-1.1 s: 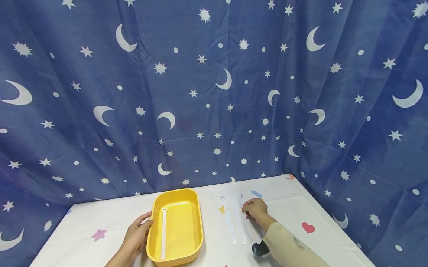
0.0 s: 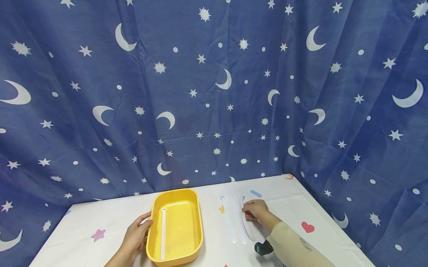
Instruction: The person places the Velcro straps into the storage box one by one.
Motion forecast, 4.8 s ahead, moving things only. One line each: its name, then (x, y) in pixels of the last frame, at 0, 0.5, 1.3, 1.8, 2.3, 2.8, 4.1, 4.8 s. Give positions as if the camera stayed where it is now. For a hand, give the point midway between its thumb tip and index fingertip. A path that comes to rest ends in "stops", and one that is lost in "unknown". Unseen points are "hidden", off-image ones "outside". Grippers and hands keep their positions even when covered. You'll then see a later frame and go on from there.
white Velcro strap: (243, 217) (244, 218) (242, 217) (238, 216) (235, 215) (230, 214) (217, 210) (204, 210)
right hand: (242, 209) (243, 209) (241, 206) (238, 205) (233, 204) (228, 203) (215, 198) (202, 198)

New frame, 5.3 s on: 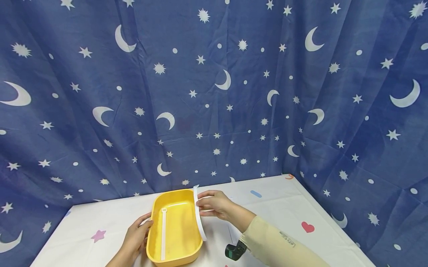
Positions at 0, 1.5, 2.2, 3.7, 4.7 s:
white Velcro strap: (197, 214) (184, 222) (178, 226) (169, 233) (169, 234)
right hand: (195, 201) (183, 210) (177, 214) (169, 224) (170, 228)

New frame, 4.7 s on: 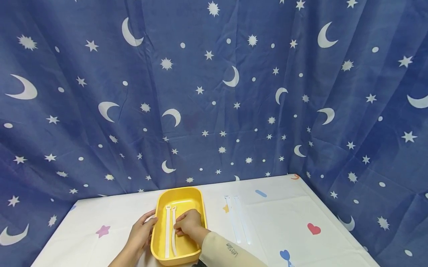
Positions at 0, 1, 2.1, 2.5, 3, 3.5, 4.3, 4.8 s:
right hand: (174, 225) (174, 227) (190, 202) (208, 198) (230, 196) (238, 205) (239, 211) (240, 212)

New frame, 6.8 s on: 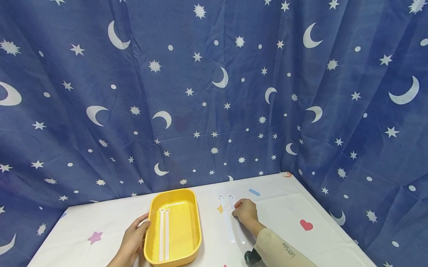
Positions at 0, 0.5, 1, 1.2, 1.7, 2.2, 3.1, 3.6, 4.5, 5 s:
white Velcro strap: (236, 220) (236, 220) (236, 220) (236, 220) (235, 220) (236, 217) (233, 219) (226, 217) (215, 217) (202, 217)
right hand: (233, 211) (234, 211) (233, 211) (233, 211) (233, 211) (234, 209) (232, 207) (224, 206) (212, 204) (200, 204)

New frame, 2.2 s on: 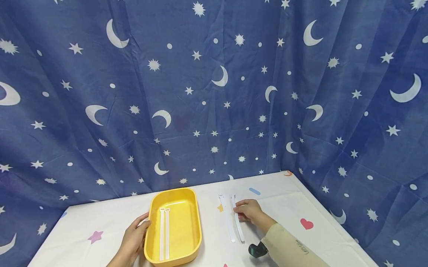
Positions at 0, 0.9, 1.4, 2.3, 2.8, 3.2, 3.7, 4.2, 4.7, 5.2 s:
white Velcro strap: (236, 217) (234, 218) (226, 216) (215, 216) (202, 217) (193, 218) (187, 222) (181, 225) (177, 227) (175, 227)
right hand: (234, 208) (232, 206) (224, 205) (212, 203) (201, 204) (192, 207) (185, 210) (179, 213) (177, 216) (174, 217)

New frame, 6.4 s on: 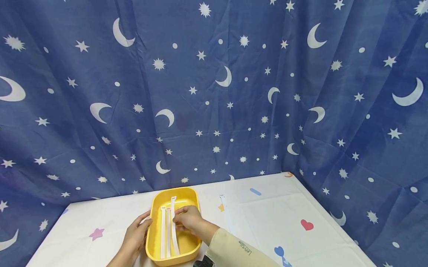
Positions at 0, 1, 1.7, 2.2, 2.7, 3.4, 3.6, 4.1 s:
right hand: (172, 218) (172, 223) (173, 226) (174, 227) (175, 227) (174, 227) (174, 226) (184, 201)

